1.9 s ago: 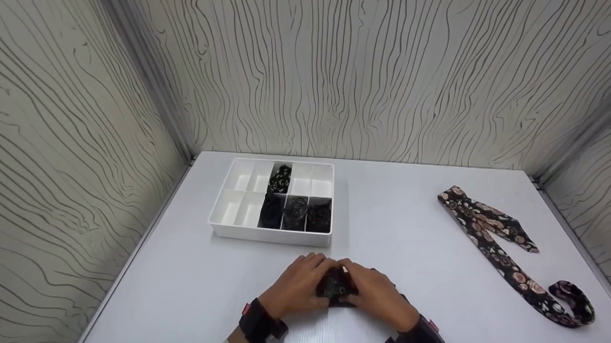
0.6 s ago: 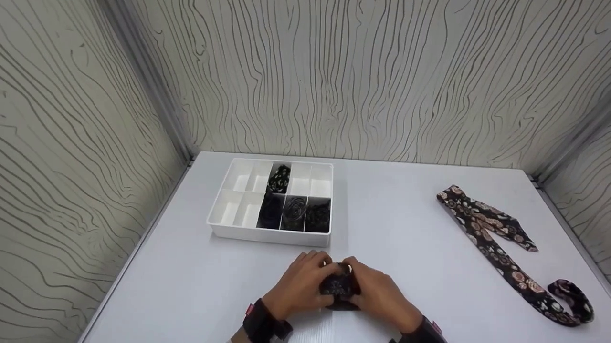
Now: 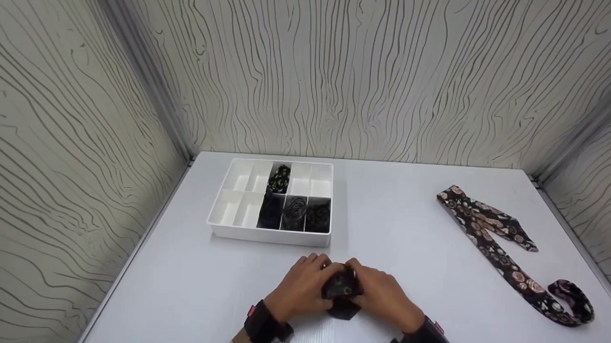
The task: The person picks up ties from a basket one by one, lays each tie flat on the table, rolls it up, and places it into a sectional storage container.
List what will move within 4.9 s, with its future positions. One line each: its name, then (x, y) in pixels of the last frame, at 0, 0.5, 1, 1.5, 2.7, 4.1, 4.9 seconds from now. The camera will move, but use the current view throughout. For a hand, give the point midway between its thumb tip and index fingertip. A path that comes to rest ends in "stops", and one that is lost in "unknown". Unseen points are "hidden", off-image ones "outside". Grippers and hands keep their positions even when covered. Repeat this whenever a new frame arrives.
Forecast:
dark patterned tie: (342, 290) (338, 283) (337, 276) (334, 268) (310, 201) (300, 168) (301, 174)
left hand: (348, 293) (340, 274) (347, 273) (342, 267) (318, 211) (306, 181) (309, 187)
right hand: (351, 292) (349, 289) (348, 282) (353, 269) (342, 236) (335, 234) (335, 234)

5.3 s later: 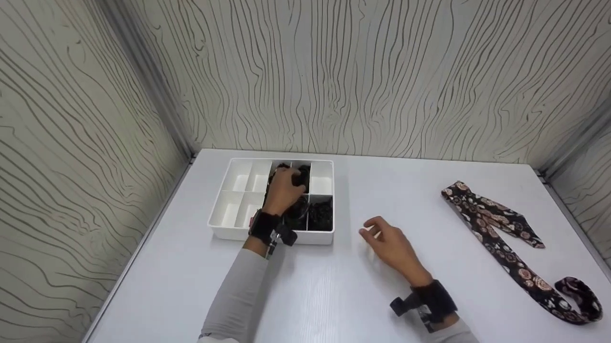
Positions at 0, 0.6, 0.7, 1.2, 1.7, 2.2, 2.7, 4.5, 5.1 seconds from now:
black and pink floral tie: (495, 240) (495, 240) (495, 240) (489, 245) (438, 221) (425, 221) (391, 248) (372, 261) (380, 264)
left hand: (309, 188) (324, 230) (324, 236) (340, 259) (375, 277) (358, 275) (310, 278) (238, 247) (259, 251)
right hand: (371, 236) (542, 260) (563, 272) (535, 275) (411, 266) (387, 264) (414, 258) unknown

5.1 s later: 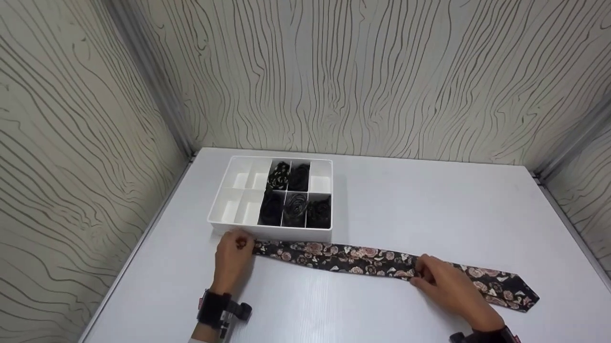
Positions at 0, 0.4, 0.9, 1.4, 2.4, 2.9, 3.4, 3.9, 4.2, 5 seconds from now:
black and pink floral tie: (377, 261) (379, 261) (365, 259) (399, 265) (402, 263) (403, 267) (404, 270) stops
left hand: (258, 248) (260, 250) (270, 250) (297, 257) (302, 269) (313, 272) (309, 272) (320, 279) (326, 277) (335, 279)
right hand: (420, 285) (403, 276) (377, 279) (328, 279) (307, 264) (314, 271) (323, 271) (320, 275) (328, 273) (338, 276)

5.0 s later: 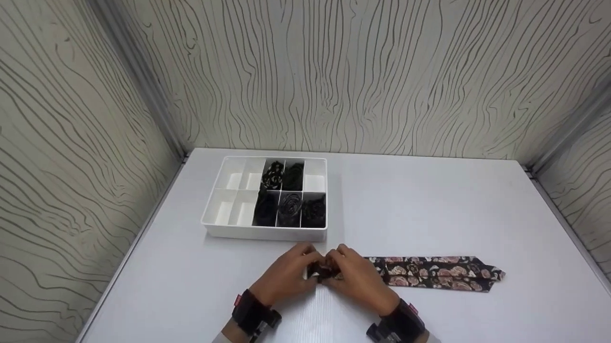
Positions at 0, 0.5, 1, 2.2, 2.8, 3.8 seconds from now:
black and pink floral tie: (397, 272) (398, 271) (328, 274) (335, 276) (341, 279) (343, 280)
left hand: (328, 281) (332, 280) (337, 281) (343, 286) (349, 290) (352, 292)
right hand: (331, 278) (336, 280) (339, 282) (342, 288) (347, 289) (348, 293)

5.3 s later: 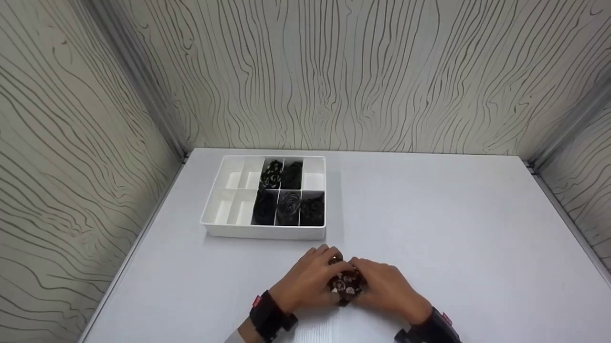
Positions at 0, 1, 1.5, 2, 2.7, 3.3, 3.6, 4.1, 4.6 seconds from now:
black and pink floral tie: (346, 284) (341, 276) (337, 261) (333, 249) (316, 193) (314, 169) (314, 168) (313, 167) (319, 165)
left hand: (357, 294) (350, 269) (347, 261) (340, 251) (321, 198) (317, 175) stops
right hand: (352, 291) (351, 282) (351, 264) (354, 243) (332, 228) stops

